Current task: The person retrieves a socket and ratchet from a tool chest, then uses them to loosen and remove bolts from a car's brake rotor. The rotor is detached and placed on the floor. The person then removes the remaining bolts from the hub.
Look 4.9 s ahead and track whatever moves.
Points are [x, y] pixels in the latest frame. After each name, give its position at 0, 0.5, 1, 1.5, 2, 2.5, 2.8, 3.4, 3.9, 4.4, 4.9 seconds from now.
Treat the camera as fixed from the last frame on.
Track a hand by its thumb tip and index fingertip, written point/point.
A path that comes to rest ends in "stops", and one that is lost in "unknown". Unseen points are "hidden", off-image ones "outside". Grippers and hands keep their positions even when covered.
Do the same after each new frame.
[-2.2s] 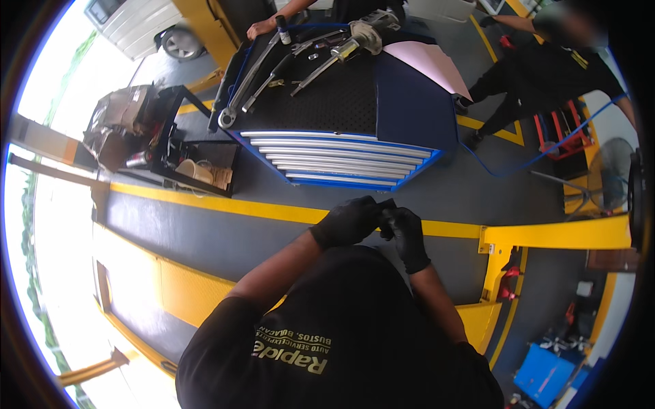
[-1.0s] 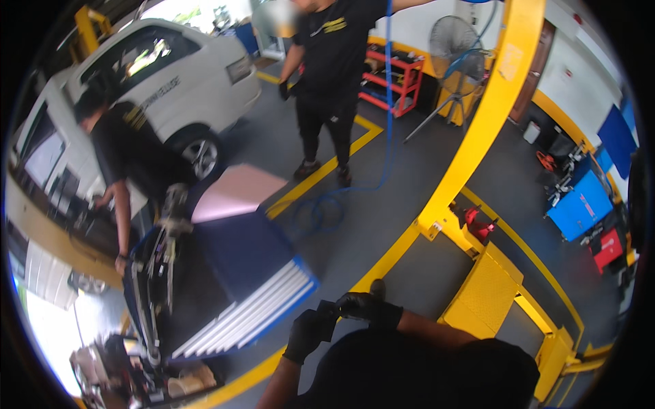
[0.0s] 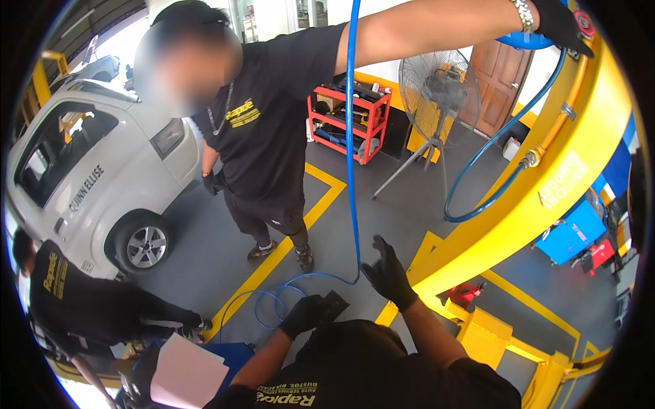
dark folded sandpaper sheet: [333, 306] [350, 190] [324, 162] [282, 101] [238, 94] [200, 80] [191, 73] [173, 76] [158, 89] [154, 90] [150, 91]
small dark metal bolt: hidden hidden hidden hidden [252, 75] [204, 76] [198, 71] [172, 76] [169, 78] hidden hidden
left hand: [328, 316]/[334, 307] [341, 199]/[348, 195] [320, 162]/[322, 162] [283, 106]/[283, 107] [238, 95]/[237, 95] [199, 80]/[201, 80] [191, 72]/[192, 72] [172, 75]/[172, 75] [158, 88]/[158, 89] [155, 100]/[155, 101] [150, 90]/[149, 91]
right hand: [362, 270]/[376, 239] [241, 240]/[227, 222] [413, 184]/[413, 183] [285, 96]/[282, 94] [254, 75]/[254, 74] [207, 74]/[206, 74] [199, 71]/[199, 71] [172, 75]/[174, 76] [169, 78]/[170, 79] [173, 75]/[174, 76] [177, 64]/[176, 65]

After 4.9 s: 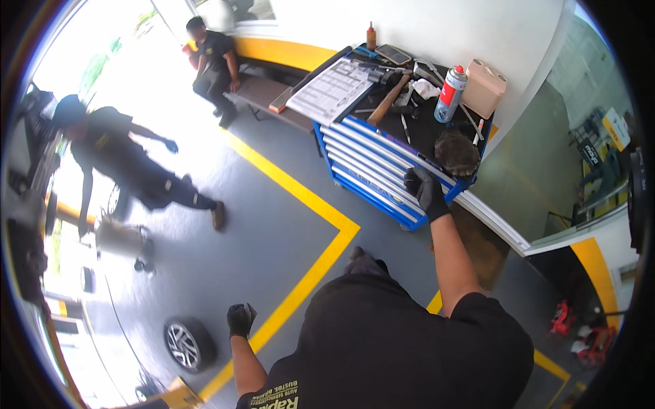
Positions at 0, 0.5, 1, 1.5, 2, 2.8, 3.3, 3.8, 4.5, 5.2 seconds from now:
dark folded sandpaper sheet: [251, 312] [250, 248] [255, 187] [300, 108] [269, 131] hidden hidden hidden [327, 174] hidden
chrome ratchet with blue-black handle: [394, 70] [387, 69] [391, 26] [340, 57] [379, 126] [412, 182] [438, 115] [439, 119] [414, 232] [417, 230]
blue tool chest drawer with sockets: [394, 146] [394, 146] [394, 146] [394, 146] [394, 146] [374, 151] [371, 170] [358, 180] [366, 176] [366, 176]
left hand: [246, 306]/[243, 308] [267, 262]/[263, 265] [254, 179]/[252, 180] [311, 93]/[317, 90] [281, 118]/[286, 118] [358, 148]/[360, 144] [333, 167]/[334, 168] [314, 189]/[317, 190] [338, 162]/[342, 159] [384, 172]/[385, 167]
right hand: [418, 168]/[412, 169] [388, 70]/[385, 65] [399, 28]/[397, 24] [340, 79]/[360, 62] [397, 121]/[402, 118] [423, 180]/[416, 179] [444, 108]/[443, 105] [441, 103]/[439, 109] [396, 225]/[407, 217] [396, 224]/[407, 214]

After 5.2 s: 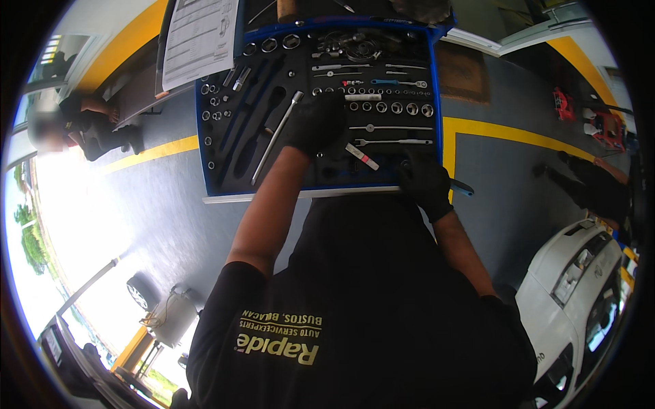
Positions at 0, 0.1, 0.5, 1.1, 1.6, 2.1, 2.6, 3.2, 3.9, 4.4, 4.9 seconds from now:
dark folded sandpaper sheet: hidden hidden hidden [314, 166] [323, 175] hidden hidden hidden [341, 208] [353, 319] [390, 385]
chrome ratchet with blue-black handle: [436, 178] [437, 179] [437, 178] [433, 177] [432, 176] [433, 176] [434, 178] [437, 178] [416, 136] [327, 336] [368, 398]
blue tool chest drawer with sockets: [317, 110] [317, 110] [317, 110] [317, 110] [317, 110] [317, 110] [317, 110] [317, 110] [291, 120] [277, 225] [277, 225]
small chrome socket: hidden hidden hidden [355, 111] [355, 133] hidden hidden hidden [342, 180] [317, 331] [370, 400]
left hand: [344, 111]/[340, 101] [346, 109]/[340, 99] [344, 110]/[336, 102] [330, 114]/[337, 107] [341, 128]/[346, 127] [339, 112]/[329, 107] [338, 108]/[335, 98] [356, 112]/[346, 101] [340, 173]/[338, 170] [324, 323]/[324, 318] [369, 393]/[372, 392]
right hand: [400, 167]/[406, 147] [402, 166]/[406, 147] [401, 165]/[406, 147] [397, 169]/[404, 148] [399, 166]/[405, 148] [397, 169]/[402, 151] [398, 167]/[402, 149] [397, 167]/[402, 147] [408, 130]/[397, 116] [319, 338]/[309, 343] [363, 404]/[361, 401]

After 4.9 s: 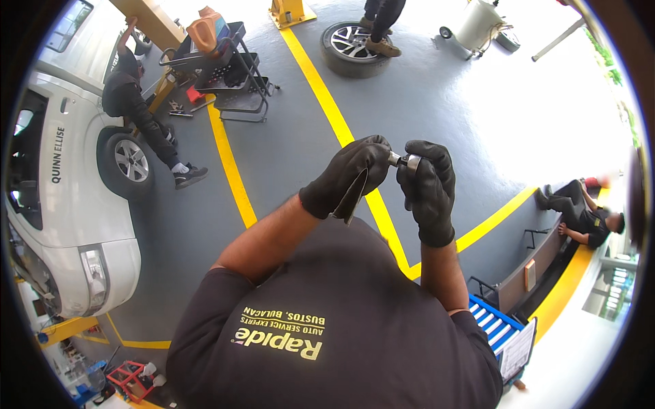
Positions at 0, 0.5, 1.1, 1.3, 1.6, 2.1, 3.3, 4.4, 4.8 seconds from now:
dark folded sandpaper sheet: [351, 196] [323, 26] outside outside outside outside outside hidden hidden
chrome ratchet with blue-black handle: [411, 179] [350, 13] outside outside outside outside outside outside outside
small chrome socket: [394, 160] [340, 15] outside outside outside outside outside outside outside
left hand: [387, 157]/[385, 168] [339, 12]/[341, 14] outside outside outside outside outside outside outside
right hand: [425, 163]/[414, 149] [345, 12]/[341, 9] outside outside outside outside outside outside outside

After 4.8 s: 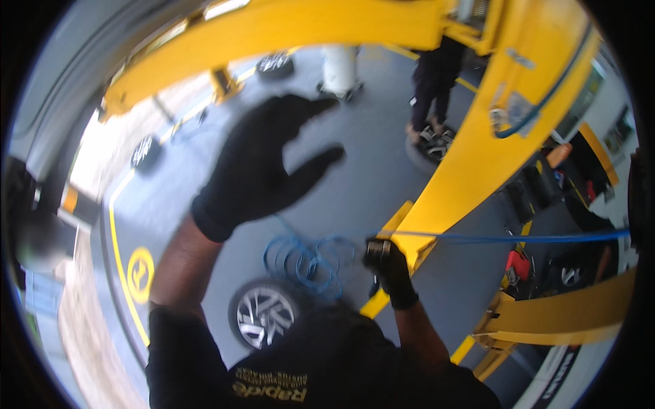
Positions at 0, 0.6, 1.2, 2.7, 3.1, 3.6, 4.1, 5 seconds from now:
chrome ratchet with blue-black handle: [380, 261] [138, 354] [110, 400] [42, 257] stops
small chrome socket: [372, 247] [136, 354] [111, 402] [41, 253] stops
small dark metal bolt: [294, 330] [134, 360] [111, 405] [41, 250] stops
left hand: [320, 144]/[323, 101] [134, 367]/[131, 363] [110, 406]/[108, 403] [44, 250]/[41, 247] [43, 257]/[41, 249] [41, 254]/[41, 248] [41, 254]/[40, 248] [35, 265]/[33, 260]
right hand: [360, 260]/[366, 245] [134, 352]/[131, 347] [111, 405]/[110, 399] [43, 254]/[40, 250] stops

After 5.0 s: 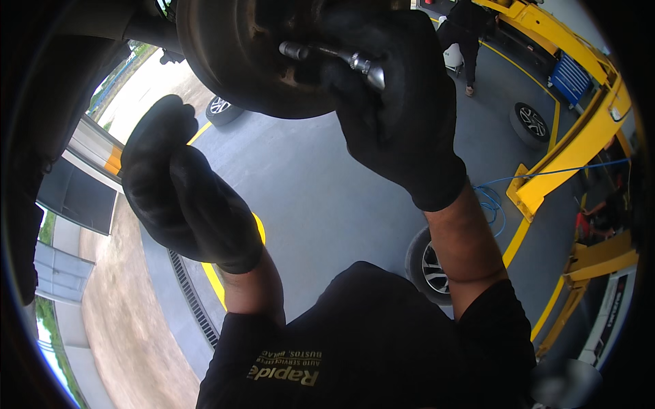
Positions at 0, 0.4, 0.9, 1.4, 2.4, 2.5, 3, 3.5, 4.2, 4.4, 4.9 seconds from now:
chrome ratchet with blue-black handle: [376, 78] [381, 79] [382, 78] [374, 83] [390, 95] [386, 106] [384, 86] [380, 73] [371, 82] [382, 82] [351, 113]
small chrome socket: [358, 62] [367, 62] [370, 60] [358, 65] [373, 78] [372, 86] [374, 71] [362, 59] [358, 61] [363, 68] [341, 84]
small dark metal bolt: [334, 52] [339, 48] [338, 49] [337, 50] [349, 62] [346, 59] [332, 45] [324, 40] [315, 40] [328, 55] hidden
left hand: [173, 152]/[171, 113] [278, 80]/[236, 22] [268, 36]/[284, 10] [261, 25]/outside [278, 39]/[286, 13] [281, 42]/[290, 16] [324, 45]/outside [293, 46]/outside [280, 47]/outside [262, 61]/[231, 2] [239, 70]/[210, 39]
right hand: [320, 73]/[334, 31] [335, 75]/[346, 20] [339, 72]/[365, 7] [322, 83]/[334, 20] [341, 80]/[356, 24] [344, 92]/[358, 38] [338, 76]/[349, 25] [326, 65]/[339, 13] [316, 74]/[329, 16] [331, 74]/[339, 28] [314, 84]/[320, 47]

